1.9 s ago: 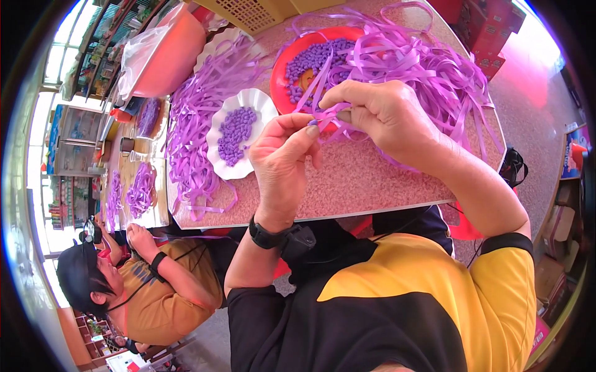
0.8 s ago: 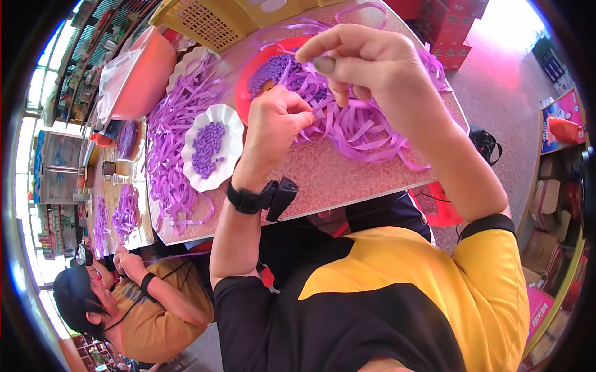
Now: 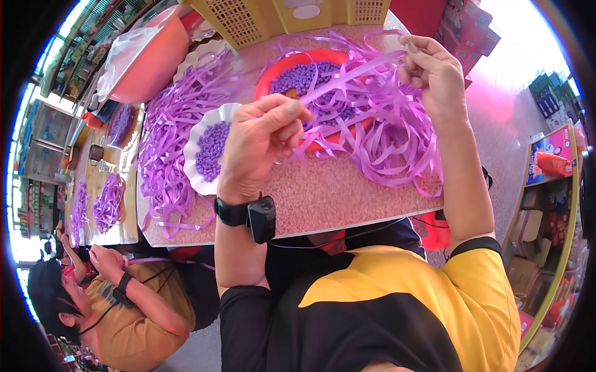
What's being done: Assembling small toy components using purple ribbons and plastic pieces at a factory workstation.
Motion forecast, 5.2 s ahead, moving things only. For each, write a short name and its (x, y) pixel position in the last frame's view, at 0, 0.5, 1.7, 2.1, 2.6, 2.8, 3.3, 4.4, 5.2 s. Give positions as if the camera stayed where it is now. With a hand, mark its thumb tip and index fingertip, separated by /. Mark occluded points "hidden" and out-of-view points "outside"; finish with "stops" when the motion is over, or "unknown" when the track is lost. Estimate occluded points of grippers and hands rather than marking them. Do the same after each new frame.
thin metal needle: (402, 37) hidden (329, 103) (330, 113) (330, 116) (331, 116) (331, 116) (332, 112) hidden
purple satin ribbon: (346, 77) (297, 68) (326, 95) (326, 103) (325, 104) (324, 104) (324, 104) (329, 115) (354, 121)
left hand: (295, 107)/(306, 119) (170, 103)/(181, 101) (303, 108)/(309, 101) (309, 116)/(308, 100) (312, 120)/(307, 99) (310, 120)/(306, 99) (310, 120)/(305, 99) (313, 111)/(312, 114) (342, 126)/(339, 122)
right hand: (409, 46)/(399, 41) (396, 58)/(389, 56) (357, 104)/(346, 95) (353, 112)/(344, 102) (348, 116)/(341, 105) (348, 116)/(342, 104) (350, 115)/(343, 106) (363, 110)/(356, 100) (380, 118)/(377, 113)

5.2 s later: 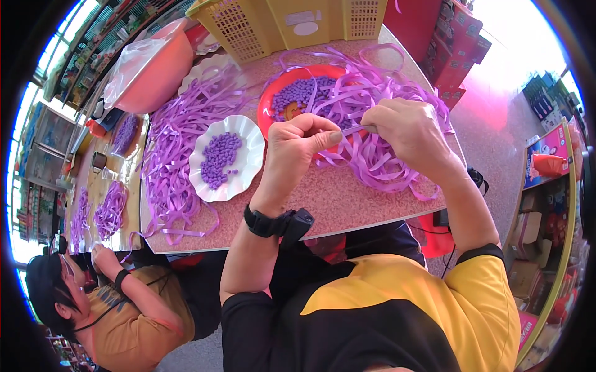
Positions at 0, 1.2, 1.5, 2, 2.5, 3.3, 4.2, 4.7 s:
thin metal needle: hidden hidden hidden (369, 124) (362, 113) (348, 120) (333, 151) (334, 159)
purple satin ribbon: (352, 131) (327, 111) (310, 114) (198, 100) hidden hidden hidden hidden
small purple bead: hidden hidden hidden hidden hidden (299, 119) (327, 151) (327, 159)
left hand: (341, 135)/(338, 131) (272, 105)/(281, 112) (238, 50)/(249, 63) (188, 94)/(186, 84) (267, 118)/(268, 111) (294, 122)/(293, 120) (325, 156)/(318, 149) (328, 165)/(321, 156)
right hand: (376, 126)/(372, 122) (490, 101)/(481, 94) (386, 159)/(379, 157) (387, 138)/(385, 137) (380, 128)/(377, 127) (371, 132)/(365, 125) (360, 147)/(346, 144) (358, 160)/(345, 154)

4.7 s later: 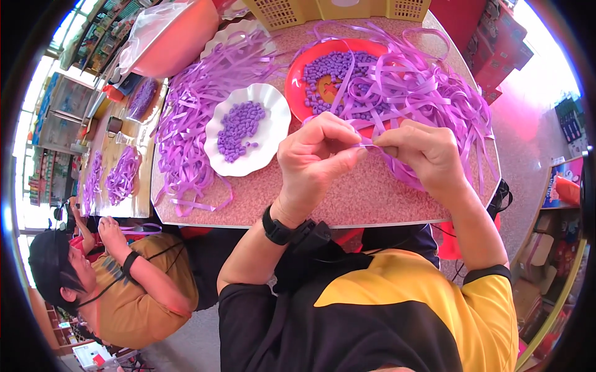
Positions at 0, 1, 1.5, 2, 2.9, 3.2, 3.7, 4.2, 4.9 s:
thin metal needle: (368, 145) (371, 153) (371, 155) (367, 126) (365, 143) (361, 141) (362, 135) (364, 139) (422, 94)
small purple bead: hidden hidden hidden hidden (284, 135) (321, 127) (350, 135) (352, 138) hidden
left hand: (360, 151)/(355, 140) (368, 163)/(361, 147) (371, 163)/(361, 147) (347, 153)/(342, 141) (280, 137)/(277, 135) (312, 129)/(313, 125) (338, 137)/(341, 128) (340, 138)/(347, 132) (355, 137)/(355, 128)
right hand: (393, 150)/(381, 142) (389, 158)/(381, 148) (387, 162)/(380, 153) (396, 142)/(385, 125) (386, 147)/(378, 141) (384, 147)/(376, 136) (388, 142)/(381, 131) (388, 144)/(382, 134) (429, 112)/(416, 98)

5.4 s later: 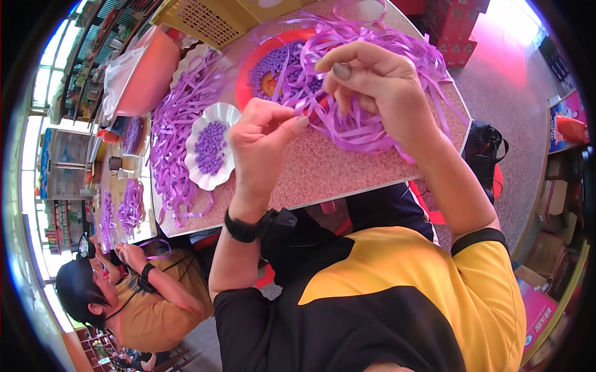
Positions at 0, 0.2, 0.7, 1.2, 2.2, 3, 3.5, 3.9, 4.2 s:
thin metal needle: (315, 74) (303, 111) (353, 7) (352, 20) (358, 28) (255, 137) (261, 146) (264, 151) (266, 153)
purple satin ribbon: (302, 106) (303, 116) (293, 111) (248, 132) (252, 179) (272, 164) stops
left hand: (306, 122)/(298, 116) (310, 131)/(305, 125) (233, 176)/(245, 181) (154, 232)/(164, 234) (192, 196)/(195, 190) (239, 159)/(245, 155) (248, 162)/(252, 159) (250, 167)/(254, 164) (254, 169)/(256, 166)
right hand: (336, 69)/(319, 66) (314, 109)/(304, 109) (360, 32)/(351, 28) (361, 34)/(356, 32) (378, 35)/(371, 26) (282, 126)/(267, 127) (287, 129)/(270, 130) (292, 131)/(275, 133) (294, 135)/(275, 136)

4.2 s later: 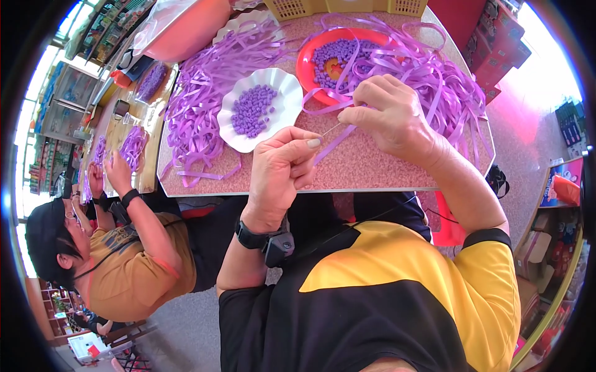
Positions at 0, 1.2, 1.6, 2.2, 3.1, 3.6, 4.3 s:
thin metal needle: (332, 129) (334, 113) (349, 110) hidden hidden (469, 15) (415, 21)
purple satin ribbon: (335, 144) (340, 138) (346, 133) (344, 103) (327, 72) (305, 70) (222, 79)
left hand: (313, 141)/(314, 139) (328, 120)/(309, 85) (356, 120)/(352, 107) (317, 110)/(319, 110) (281, 118)/(279, 122) (201, 79)/(210, 80) (209, 87)/(206, 78)
right hand: (362, 122)/(349, 115) (370, 113)/(353, 101) (370, 115)/(365, 105) (379, 100)/(374, 95) (427, 51)/(422, 49) (466, 29)/(451, 30) (428, 39)/(416, 41)

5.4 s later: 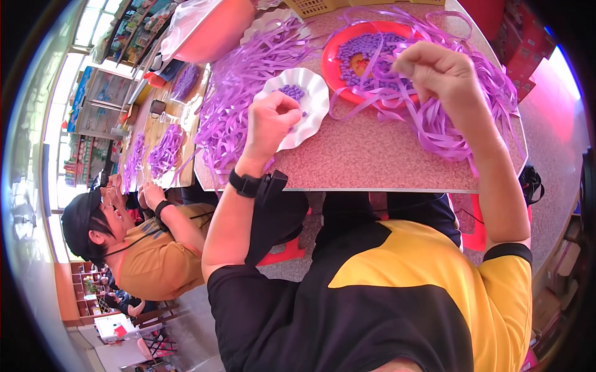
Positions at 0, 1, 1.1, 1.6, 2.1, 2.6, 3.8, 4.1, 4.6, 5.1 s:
thin metal needle: (389, 53) (357, 116) (356, 115) (353, 90) (360, 93) (350, 98) (355, 104) (357, 68) (378, 40) (381, 83)
purple satin ribbon: hidden hidden hidden hidden hidden hidden hidden hidden (377, 105) (370, 75)
small purple bead: hidden (340, 120) (339, 119) (350, 90) (356, 91) (354, 99) hidden hidden hidden hidden
small purple bead: hidden hidden hidden hidden hidden (312, 96) (341, 103) hidden hidden hidden
left hand: (296, 112)/(297, 109) (341, 124)/(335, 115) (342, 124)/(335, 115) (301, 127)/(296, 118) (305, 113)/(304, 108) (304, 98)/(309, 94) (333, 107)/(339, 96) (328, 104)/(331, 92) (367, 104)/(361, 96) (364, 78)/(364, 75)
right hand: (407, 69)/(395, 63) (389, 116)/(373, 105) (388, 117)/(372, 106) (375, 106)/(357, 95) (380, 104)/(363, 92) (379, 112)/(358, 99) (378, 112)/(356, 99) (381, 87)/(364, 75) (403, 63)/(386, 63) (401, 81)/(393, 79)

